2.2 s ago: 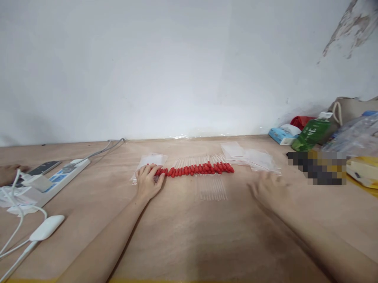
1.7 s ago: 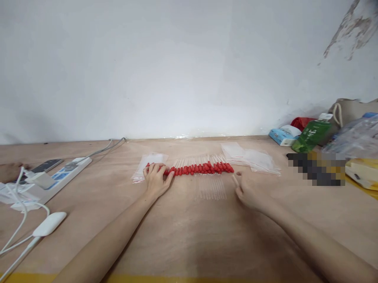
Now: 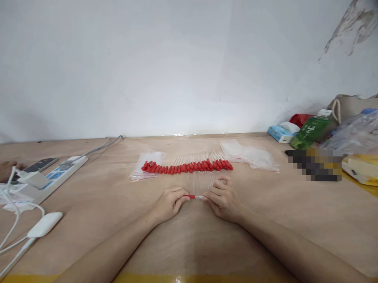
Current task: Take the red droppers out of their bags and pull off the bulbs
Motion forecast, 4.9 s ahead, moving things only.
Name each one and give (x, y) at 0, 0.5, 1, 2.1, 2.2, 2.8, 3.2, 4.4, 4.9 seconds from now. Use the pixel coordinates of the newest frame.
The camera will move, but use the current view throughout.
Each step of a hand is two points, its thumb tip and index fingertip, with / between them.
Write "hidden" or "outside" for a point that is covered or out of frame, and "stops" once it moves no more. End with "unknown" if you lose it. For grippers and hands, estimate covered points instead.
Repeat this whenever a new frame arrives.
red rubber dropper bulb: (191, 197) (179, 189) (155, 163) hidden hidden hidden hidden hidden hidden
clear glass dropper tube: (201, 197) (209, 188) (193, 174) (194, 184) (195, 184) hidden hidden hidden hidden
red rubber dropper bulb: (167, 170) (167, 170) (167, 170) (168, 169) (169, 166) (192, 188) (190, 195) (152, 163) hidden
clear glass dropper tube: hidden hidden hidden (174, 160) (176, 159) (202, 189) (199, 197) (208, 177) (195, 184)
left hand: (189, 197)/(191, 200) (180, 190)/(183, 193) (155, 168)/(154, 160) (169, 170)/(169, 170) (167, 171)/(169, 170) (183, 191)/(189, 186) (190, 196)/(191, 197) (153, 167)/(153, 161) (173, 175)/(171, 170)
right hand: (206, 196)/(206, 198) (214, 192)/(210, 191) (197, 180)/(193, 181) (194, 193)/(198, 186) (200, 191)/(202, 186) (205, 190)/(201, 188) (203, 197)/(201, 197) (215, 180)/(213, 182) (206, 193)/(208, 183)

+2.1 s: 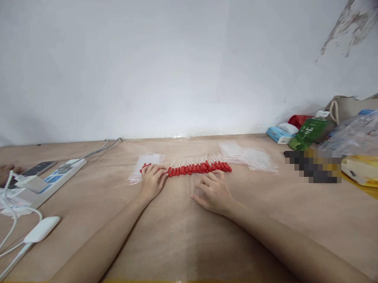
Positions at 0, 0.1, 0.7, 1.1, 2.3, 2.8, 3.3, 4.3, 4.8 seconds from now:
red rubber dropper bulb: (166, 171) (168, 169) (189, 191) (188, 198) (150, 166) hidden hidden hidden hidden
clear glass dropper tube: (172, 163) (175, 161) (200, 192) (197, 200) (206, 180) (193, 187) hidden hidden hidden
red rubber dropper bulb: hidden hidden (172, 172) (172, 172) (172, 172) (172, 172) (171, 170) (193, 196) (191, 198)
clear glass dropper tube: hidden hidden hidden hidden hidden hidden (177, 162) (202, 196) (200, 198)
left hand: (167, 173)/(168, 173) (166, 174)/(167, 173) (181, 194)/(187, 189) (188, 199)/(189, 200) (152, 169)/(152, 164) (172, 177)/(170, 172) (168, 172)/(169, 172) (190, 198)/(193, 197) (187, 198)/(187, 202)
right hand: (192, 196)/(197, 189) (199, 194)/(200, 189) (203, 193)/(199, 191) (201, 200)/(200, 200) (214, 183)/(212, 184) (204, 196)/(206, 185) (209, 186)/(209, 182) (204, 195)/(203, 196) (205, 196)/(208, 200)

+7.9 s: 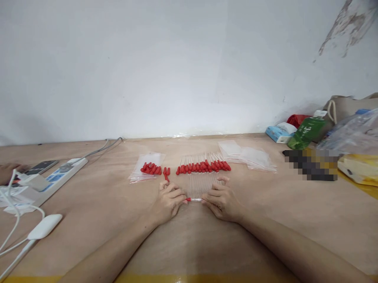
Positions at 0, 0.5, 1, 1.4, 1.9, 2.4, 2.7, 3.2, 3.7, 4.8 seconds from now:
red rubber dropper bulb: (188, 200) (149, 166) hidden hidden hidden hidden hidden hidden hidden hidden
clear glass dropper tube: (197, 200) (196, 180) (186, 185) hidden hidden hidden hidden hidden hidden hidden
red rubber dropper bulb: (178, 171) (178, 171) (178, 171) (179, 171) (176, 167) (195, 188) (194, 190) (186, 188) (163, 163) hidden
clear glass dropper tube: hidden (181, 161) (181, 161) (181, 161) (183, 157) (203, 187) (202, 191) (203, 191) (201, 177) (186, 187)
left hand: (184, 198)/(185, 199) (158, 170)/(160, 163) (166, 170)/(165, 169) (184, 174)/(185, 166) (175, 172)/(177, 168) (188, 192)/(195, 187) (193, 191)/(195, 189) (183, 189)/(186, 191) (160, 166)/(163, 159) (179, 173)/(180, 170)
right hand: (206, 198)/(206, 201) (203, 183)/(199, 182) (177, 193)/(183, 190) (183, 192)/(190, 187) (211, 184)/(210, 177) (205, 189)/(202, 184) (205, 190)/(203, 190) (212, 189)/(211, 191) (209, 181)/(205, 179) (188, 195)/(190, 183)

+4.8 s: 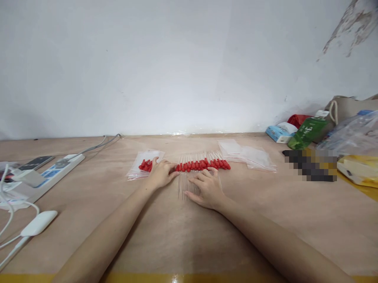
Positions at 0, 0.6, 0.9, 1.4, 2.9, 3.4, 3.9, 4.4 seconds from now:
red rubber dropper bulb: (177, 167) (182, 174) (191, 189) (190, 195) (162, 163) (145, 166) hidden hidden
clear glass dropper tube: (180, 159) (197, 167) (201, 188) (199, 194) (202, 177) (183, 184) (179, 187) hidden
clear glass dropper tube: hidden hidden (178, 157) (178, 157) (178, 157) (178, 157) (179, 157) (176, 150)
left hand: (178, 171)/(178, 168) (176, 178)/(180, 168) (184, 193)/(189, 185) (189, 195)/(189, 195) (158, 168)/(162, 161) (151, 164)/(153, 163) (172, 165)/(169, 165) (170, 161)/(169, 162)
right hand: (186, 193)/(188, 181) (207, 183)/(206, 166) (203, 190)/(199, 182) (203, 194)/(200, 195) (210, 182)/(203, 177) (185, 182)/(186, 184) (180, 206)/(182, 178) (185, 195)/(190, 169)

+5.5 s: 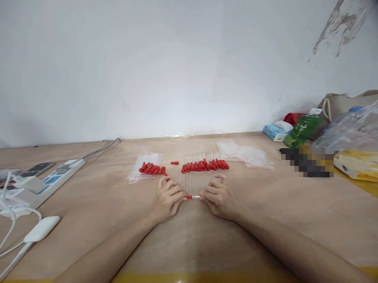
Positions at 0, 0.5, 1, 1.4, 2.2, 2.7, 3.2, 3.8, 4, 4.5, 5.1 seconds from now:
red rubber dropper bulb: (188, 197) (162, 170) hidden hidden hidden hidden hidden hidden hidden hidden hidden
clear glass dropper tube: (197, 197) (199, 186) (186, 184) hidden hidden hidden hidden hidden hidden hidden hidden
red rubber dropper bulb: (184, 169) (184, 169) (184, 169) (182, 168) (180, 170) (189, 189) (190, 195) (165, 180) (146, 160) (146, 168) hidden
clear glass dropper tube: hidden hidden hidden hidden (187, 159) (198, 191) (199, 196) (213, 185) (203, 178) (178, 184) (178, 187)
left hand: (184, 197)/(186, 198) (162, 177)/(166, 168) (169, 168)/(167, 168) (185, 171)/(181, 171) (176, 175)/(177, 174) (183, 191)/(185, 191) (189, 195)/(189, 195) (166, 180)/(169, 179) (147, 165)/(150, 159) (155, 171)/(155, 166) (176, 196)/(173, 190)
right hand: (203, 196)/(201, 197) (206, 189)/(203, 188) (188, 181)/(188, 183) (177, 195)/(184, 185) (205, 185)/(204, 172) (201, 191)/(199, 189) (202, 194)/(204, 196) (215, 186)/(217, 190) (210, 180)/(208, 181) (181, 182)/(182, 184) (187, 188)/(190, 182)

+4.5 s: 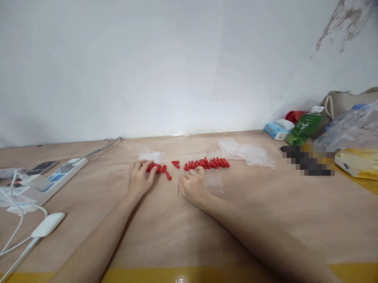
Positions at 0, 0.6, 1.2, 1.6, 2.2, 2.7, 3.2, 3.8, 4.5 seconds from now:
red rubber dropper bulb: (186, 167) (186, 167) (186, 167) (182, 161) (187, 191) (189, 199) (151, 163) hidden hidden
clear glass dropper tube: hidden hidden hidden (186, 154) (197, 190) (198, 199) (207, 181) (198, 181) hidden
left hand: (157, 169)/(156, 165) (177, 194)/(174, 188) (185, 169)/(182, 169) (181, 161)/(179, 167) (182, 193)/(184, 192) (191, 199)/(190, 198) (151, 167)/(154, 160) (167, 178)/(169, 173) (178, 189)/(183, 181)
right hand: (182, 180)/(183, 182) (188, 186)/(191, 180) (221, 177)/(218, 175) (220, 178)/(217, 176) (202, 194)/(199, 188) (201, 198)/(202, 200) (214, 186)/(208, 181) (201, 178)/(200, 179) (191, 189)/(196, 184)

